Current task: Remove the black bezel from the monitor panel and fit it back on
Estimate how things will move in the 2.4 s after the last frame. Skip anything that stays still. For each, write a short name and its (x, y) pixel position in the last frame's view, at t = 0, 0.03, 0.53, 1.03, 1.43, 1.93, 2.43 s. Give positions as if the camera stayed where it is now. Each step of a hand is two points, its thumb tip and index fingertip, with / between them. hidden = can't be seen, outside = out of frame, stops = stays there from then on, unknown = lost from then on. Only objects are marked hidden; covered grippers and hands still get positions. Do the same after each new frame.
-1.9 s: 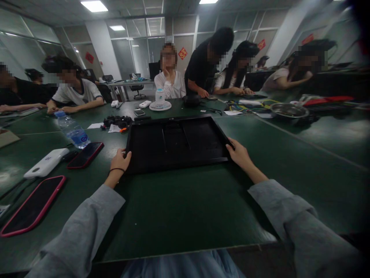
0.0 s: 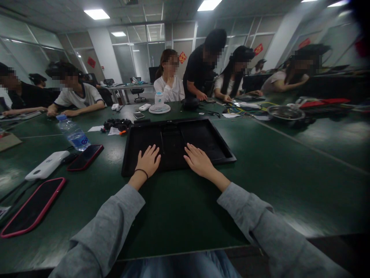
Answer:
left hand: (160, 156)/(161, 148) (160, 156)/(161, 149) (159, 154)/(154, 139) (159, 156)/(156, 146) (151, 147)/(153, 145) (154, 142)/(151, 135) (133, 152)/(128, 143)
right hand: (185, 157)/(184, 148) (185, 157)/(184, 148) (186, 153)/(192, 136) (192, 151)/(194, 141) (196, 142)/(196, 137) (188, 138)/(192, 130) (222, 146)/(221, 138)

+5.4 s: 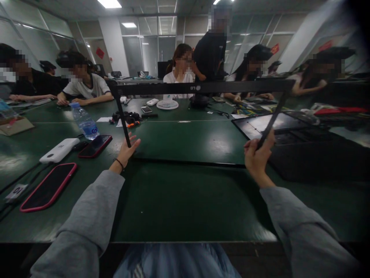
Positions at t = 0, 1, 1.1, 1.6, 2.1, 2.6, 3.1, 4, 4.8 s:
black rectangular monitor bezel: (194, 126) (191, 120) (190, 121) (182, 126) (186, 121) (188, 123) (182, 140) (181, 146) (182, 146)
left hand: (140, 140)/(134, 133) (136, 136)/(136, 141) (138, 137)/(137, 142) (137, 141)/(137, 141) (136, 139)/(135, 137) (137, 141)/(133, 135) (137, 146)/(137, 142) (138, 149)/(137, 144) (161, 165)/(155, 156)
right hand: (254, 140)/(270, 129) (242, 137)/(240, 138) (240, 137)/(238, 139) (230, 141)/(230, 145) (238, 140)/(241, 135) (234, 141)/(234, 139) (231, 146)/(231, 143) (230, 150)/(230, 146) (231, 149)/(230, 145)

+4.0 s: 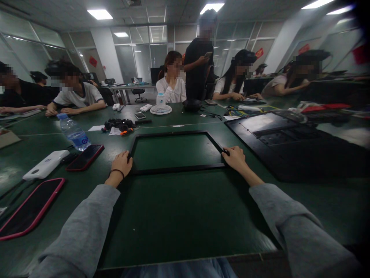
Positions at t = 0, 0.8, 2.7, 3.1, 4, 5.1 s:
black rectangular monitor bezel: (175, 151) (175, 152) (170, 139) (180, 120) (177, 141) (177, 145)
black monitor panel: (288, 141) (288, 141) hidden (198, 149) (177, 142) (175, 147)
left hand: (131, 157)/(130, 152) (154, 174)/(147, 164) (144, 167)/(139, 166) (142, 157)/(137, 155) (151, 164)/(145, 162) (131, 154)/(128, 150)

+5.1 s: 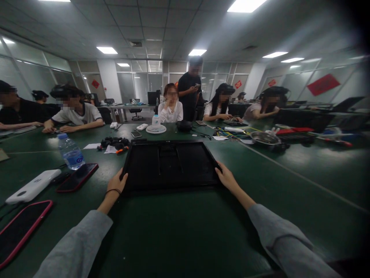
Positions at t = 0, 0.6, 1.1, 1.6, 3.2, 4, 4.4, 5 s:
left hand: (126, 173)/(123, 168) (123, 176)/(122, 171) (125, 175)/(123, 169) (122, 178)/(123, 171) (123, 175)/(120, 171) (122, 175)/(120, 171) (122, 174)/(119, 171) (142, 184)/(144, 173)

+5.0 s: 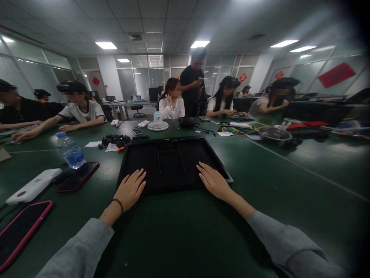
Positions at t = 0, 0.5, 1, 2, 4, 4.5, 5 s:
black rectangular monitor bezel: (170, 164) (170, 164) (170, 164) (170, 166) (261, 141) (185, 154) (174, 169)
black monitor panel: (170, 164) (170, 164) (170, 164) (170, 166) (275, 163) stops
left hand: (144, 183)/(146, 172) (144, 183)/(147, 173) (144, 183)/(146, 173) (123, 174)/(120, 171) (122, 171)/(124, 171) (127, 171)/(120, 162) (127, 178)/(127, 178)
right hand: (200, 175)/(196, 165) (200, 175)/(196, 166) (200, 175)/(196, 166) (219, 168)/(218, 160) (284, 172)/(315, 160) (238, 160)/(248, 147) (220, 169)/(218, 163)

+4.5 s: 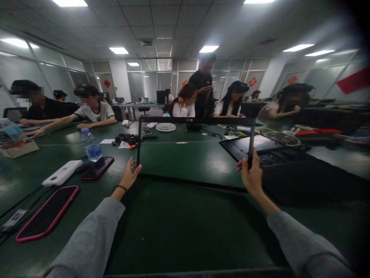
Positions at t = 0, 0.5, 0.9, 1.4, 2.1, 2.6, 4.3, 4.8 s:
black rectangular monitor bezel: (194, 153) (182, 167) (181, 171) (182, 172) (181, 171) (180, 171) (181, 161) (181, 148)
black monitor panel: (279, 164) (279, 164) (279, 164) (279, 164) (279, 164) (279, 164) hidden (228, 167)
left hand: (141, 165)/(134, 158) (139, 171)/(139, 172) (139, 173)/(138, 169) (137, 173)/(137, 169) (137, 173)/(137, 169) (137, 173)/(137, 169) (149, 181)/(147, 177) (145, 174)/(142, 171)
right hand: (243, 160)/(254, 149) (226, 169)/(224, 165) (225, 171)/(224, 167) stops

